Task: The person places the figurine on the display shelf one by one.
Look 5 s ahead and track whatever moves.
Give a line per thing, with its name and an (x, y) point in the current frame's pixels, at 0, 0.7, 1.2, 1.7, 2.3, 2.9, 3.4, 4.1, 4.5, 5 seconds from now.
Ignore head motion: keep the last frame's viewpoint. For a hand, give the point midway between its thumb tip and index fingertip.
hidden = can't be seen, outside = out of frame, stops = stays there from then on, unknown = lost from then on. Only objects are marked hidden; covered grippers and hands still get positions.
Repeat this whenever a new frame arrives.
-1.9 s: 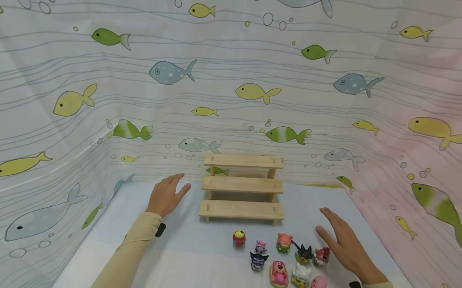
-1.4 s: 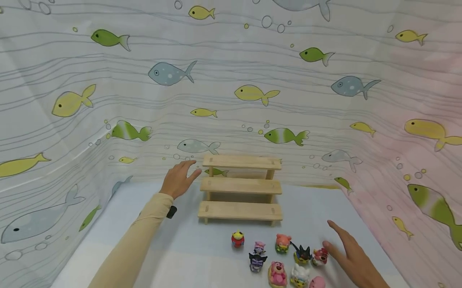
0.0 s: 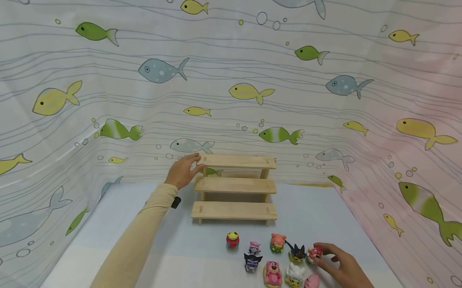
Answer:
small pink and red bear figurine with white base: (315, 254) (315, 253) (316, 249) (313, 231) (293, 207) (261, 187) (241, 171) (221, 154) (215, 149) (216, 151)
right hand: (309, 253) (308, 253) (311, 249) (309, 230) (288, 208) (257, 189) (235, 172) (215, 153) (209, 148) (210, 150)

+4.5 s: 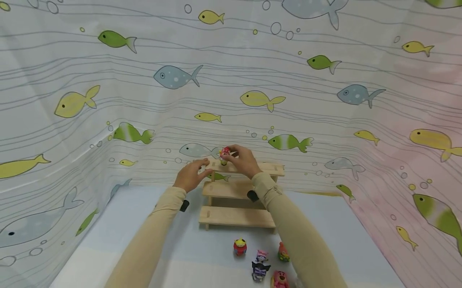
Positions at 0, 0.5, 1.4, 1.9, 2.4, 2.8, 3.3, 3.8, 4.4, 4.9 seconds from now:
right hand: (219, 153) (220, 154) (223, 155) (232, 160) (237, 175) (249, 189) (269, 207) (292, 223) (304, 244) (304, 258)

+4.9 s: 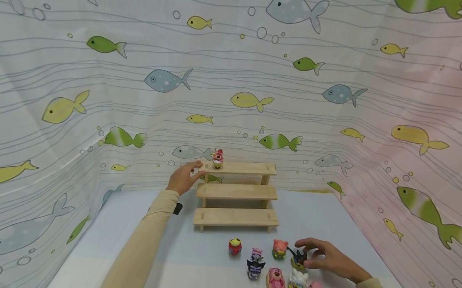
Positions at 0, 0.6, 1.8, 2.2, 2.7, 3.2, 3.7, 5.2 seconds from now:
yellow figurine with black spiky hood: (299, 258) (300, 258) (303, 241) (302, 229) (295, 216) (282, 201) (266, 188) (237, 159)
right hand: (297, 253) (298, 261) (300, 244) (297, 231) (292, 218) (279, 203) (262, 190) (234, 159)

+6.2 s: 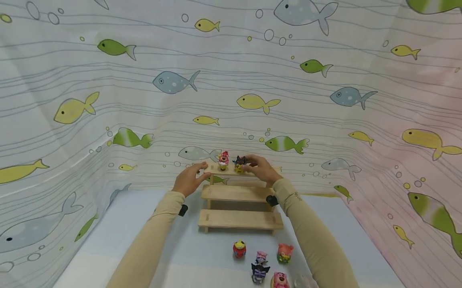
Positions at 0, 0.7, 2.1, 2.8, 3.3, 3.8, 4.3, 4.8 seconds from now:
right hand: (236, 163) (245, 162) (275, 212) (284, 233) (283, 245) (282, 252) stops

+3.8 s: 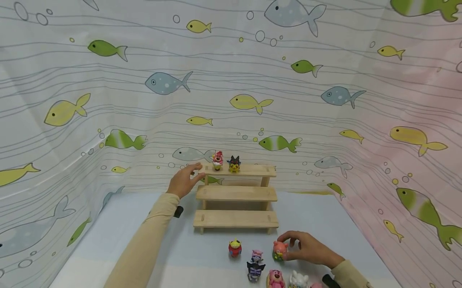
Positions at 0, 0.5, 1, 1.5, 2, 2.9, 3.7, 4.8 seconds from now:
green figurine with pink pig hood: (280, 250) (280, 251) (280, 251) (279, 249) (280, 234) (269, 210) (260, 188) (255, 162)
right hand: (277, 250) (275, 251) (275, 252) (275, 248) (276, 234) (265, 209) (256, 188) (249, 161)

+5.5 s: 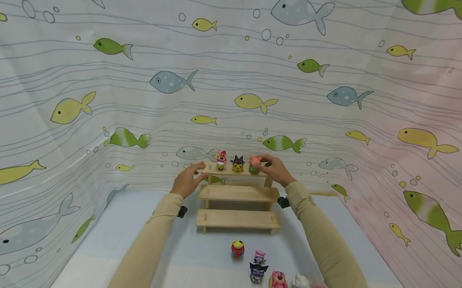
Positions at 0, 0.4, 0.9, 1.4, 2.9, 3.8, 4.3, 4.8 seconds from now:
left hand: (202, 171) (202, 171) (201, 172) (198, 182) (204, 195) stops
right hand: (250, 163) (250, 163) (252, 163) (263, 165) (308, 247) (315, 287) (313, 287) (316, 285)

